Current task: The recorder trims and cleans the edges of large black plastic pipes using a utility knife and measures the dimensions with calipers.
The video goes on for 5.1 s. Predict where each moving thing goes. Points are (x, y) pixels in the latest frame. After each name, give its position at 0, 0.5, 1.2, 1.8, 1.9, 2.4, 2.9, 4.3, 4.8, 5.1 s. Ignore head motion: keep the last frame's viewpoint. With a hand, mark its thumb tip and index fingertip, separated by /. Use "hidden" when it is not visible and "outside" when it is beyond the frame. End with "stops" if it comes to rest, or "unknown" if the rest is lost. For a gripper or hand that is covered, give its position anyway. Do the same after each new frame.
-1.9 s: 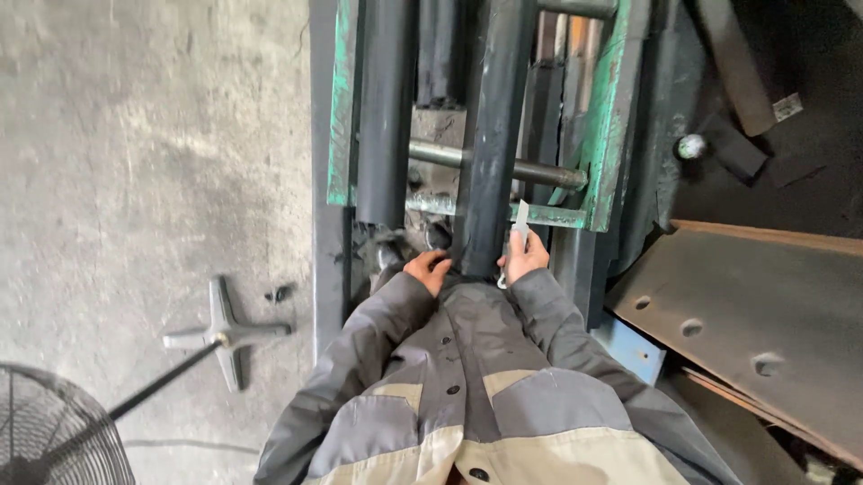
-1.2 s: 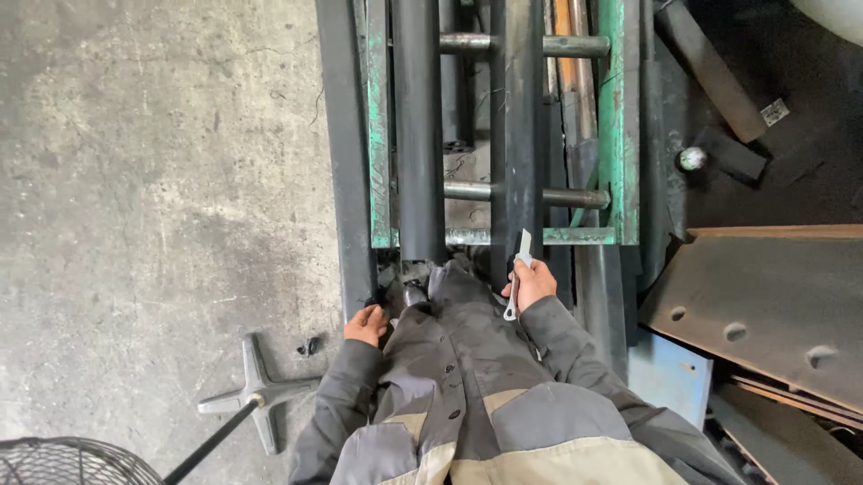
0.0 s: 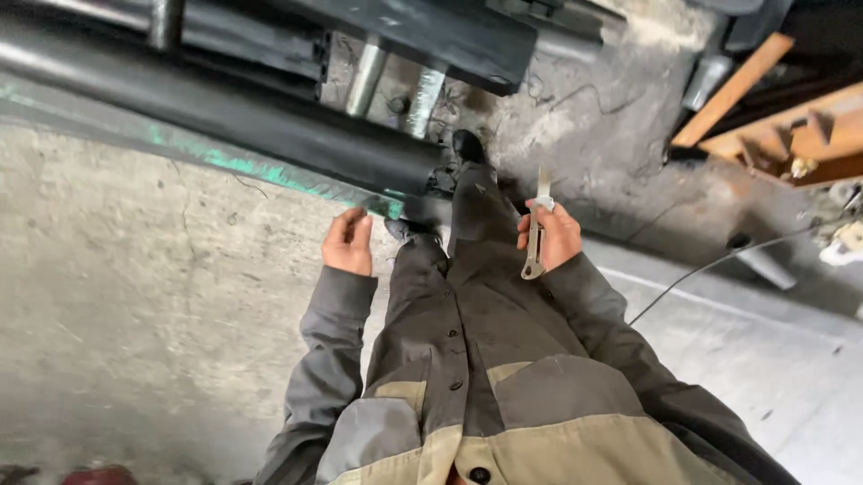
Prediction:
silver utility knife: (538, 224) (554, 139) (530, 102) (530, 102) (530, 103) (529, 98) (523, 96) (507, 102) (490, 49) (475, 36)
left hand: (367, 220)/(361, 209) (532, 81)/(537, 34) (510, 77)/(522, 55) (514, 78)/(523, 58) (514, 79)/(524, 59) (519, 76)/(526, 52) (516, 74)/(525, 48) (512, 75)/(514, 51) (512, 56)/(514, 36) (510, 67)/(516, 37)
right hand: (544, 210)/(530, 204) (558, 130)/(543, 133) (527, 102)/(520, 107) (525, 102)/(524, 114) (524, 103)/(523, 115) (522, 96)/(523, 112) (516, 96)/(514, 108) (495, 112)/(497, 117) (481, 48)/(486, 62) (467, 33)/(481, 50)

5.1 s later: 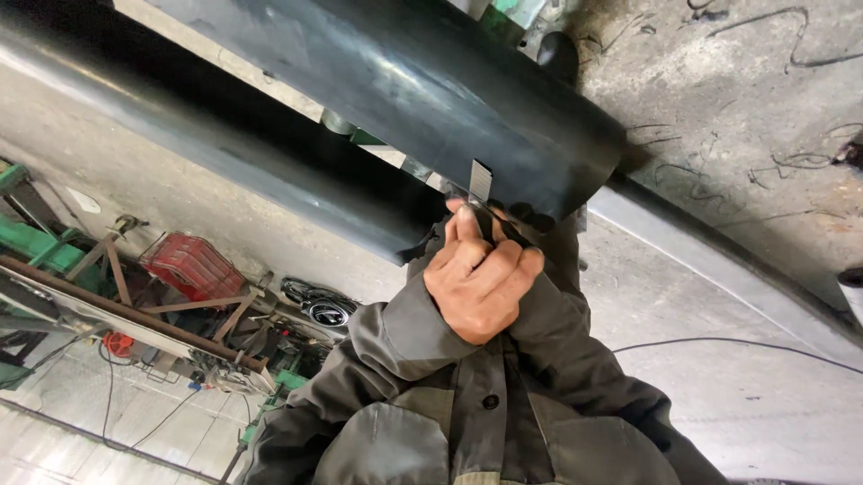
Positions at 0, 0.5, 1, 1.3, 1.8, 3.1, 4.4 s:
silver utility knife: (479, 205) (396, 164) (309, 114) (234, 92) (171, 209) (143, 335) outside
left hand: (516, 277)/(539, 250) (501, 345)/(517, 326) (403, 345)/(394, 336) (355, 352)/(344, 348) (289, 295)/(289, 292) (104, 301)/(106, 285) outside
right hand: (465, 202)/(478, 235) (380, 170)/(371, 168) (287, 114)/(287, 115) (207, 83)/(218, 90) (129, 183)/(156, 182) (120, 328)/(146, 331) outside

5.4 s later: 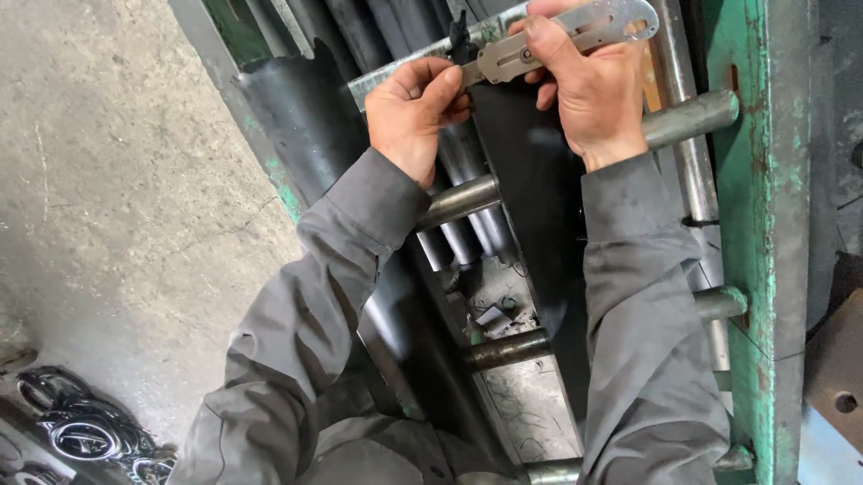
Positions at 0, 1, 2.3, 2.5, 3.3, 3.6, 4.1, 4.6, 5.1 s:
silver utility knife: (556, 40) (576, 140) (621, 305) (623, 318) (651, 429) (658, 463) outside outside outside
left hand: (454, 74)/(456, 70) (479, 150)/(482, 143) (525, 290)/(523, 280) (530, 308)/(529, 296) (562, 408)/(562, 400) (569, 440)/(571, 434) outside outside outside
right hand: (539, 30)/(536, 15) (565, 127)/(553, 124) (606, 299)/(598, 286) (609, 313)/(604, 299) (636, 426)/(630, 411) (642, 462)/(637, 447) outside outside outside

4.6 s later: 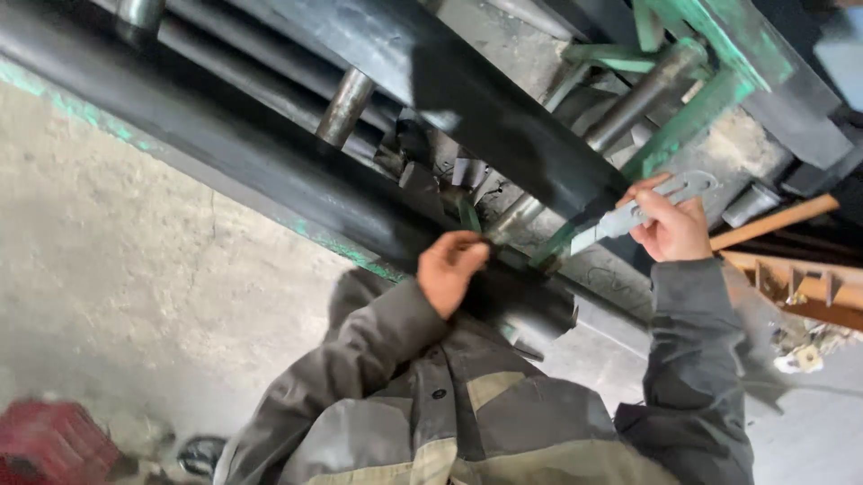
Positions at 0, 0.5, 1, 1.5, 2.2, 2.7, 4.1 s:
silver utility knife: (642, 210) (642, 296) (703, 396) (805, 317) outside (851, 198) (514, 73)
left hand: (482, 252)/(480, 239) (295, 426)/(301, 412) (345, 439)/(352, 427) (463, 377)/(468, 370) (606, 350)/(597, 336) (573, 320)/(554, 303) (484, 136)/(478, 141)
right hand: (636, 197)/(635, 193) (670, 287)/(656, 287) (730, 396)/(718, 393) (851, 317)/(839, 315) outside outside/(862, 182) (512, 58)/(490, 57)

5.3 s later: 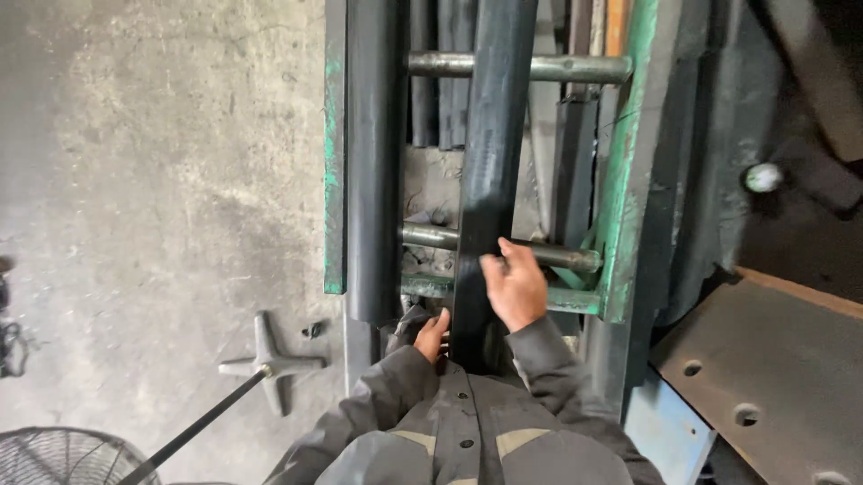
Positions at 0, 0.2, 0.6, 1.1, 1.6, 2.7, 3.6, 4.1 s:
silver utility knife: (506, 259) (468, 282) (523, 290) (569, 319) (587, 311) (581, 461) outside (693, 343)
long black plastic pipe: (495, 135) (494, 129) (525, 145) (563, 190) (562, 222) (549, 290) (570, 224) (581, 105)
left hand: (447, 312)/(452, 317) (449, 304)/(460, 316) (470, 344)/(458, 332) (488, 347)/(478, 336) (497, 357)/(490, 333) (441, 373)/(439, 356) (554, 399)/(550, 380) (529, 200)/(525, 190)
right hand: (491, 258)/(503, 242) (441, 285)/(486, 244) (499, 285)/(514, 264) (551, 312)/(571, 301) (569, 310)/(580, 311) (579, 453)/(568, 453) outside (724, 340)/(720, 324)

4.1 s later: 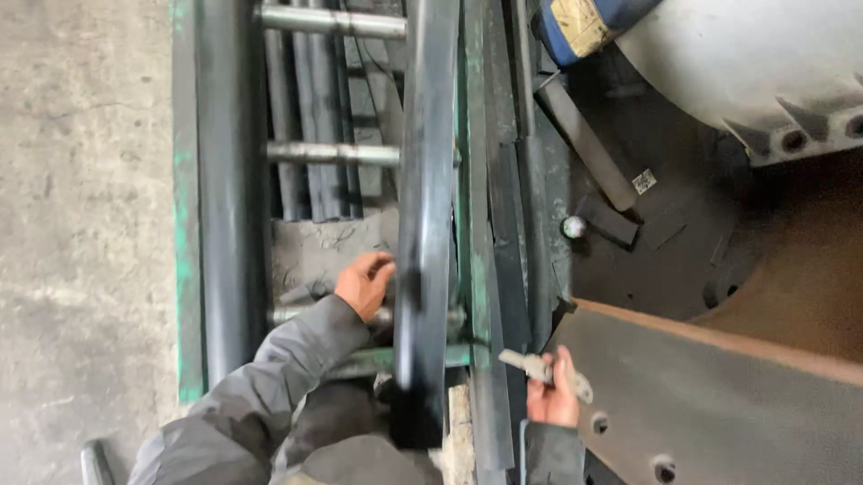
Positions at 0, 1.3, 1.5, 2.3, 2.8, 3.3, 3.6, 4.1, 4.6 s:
silver utility knife: (546, 373) outside outside (482, 22) (479, 41) (478, 66) (478, 84) (479, 123) (477, 143)
long black plastic pipe: (427, 182) (400, 210) stops
left hand: (392, 267)/(388, 258) (443, 17)/outside (443, 18)/outside (442, 32)/(448, 6) (439, 52)/(444, 27) (440, 75)/(445, 51) (439, 94)/(445, 71) (441, 134)/(445, 112) (440, 156)/(443, 133)
right hand: (566, 365)/(561, 353) outside outside (475, 4)/(476, 4) (474, 26)/(474, 25) (472, 50)/(473, 50) (472, 69)/(471, 70) (471, 108)/(471, 107) (470, 130)/(468, 129)

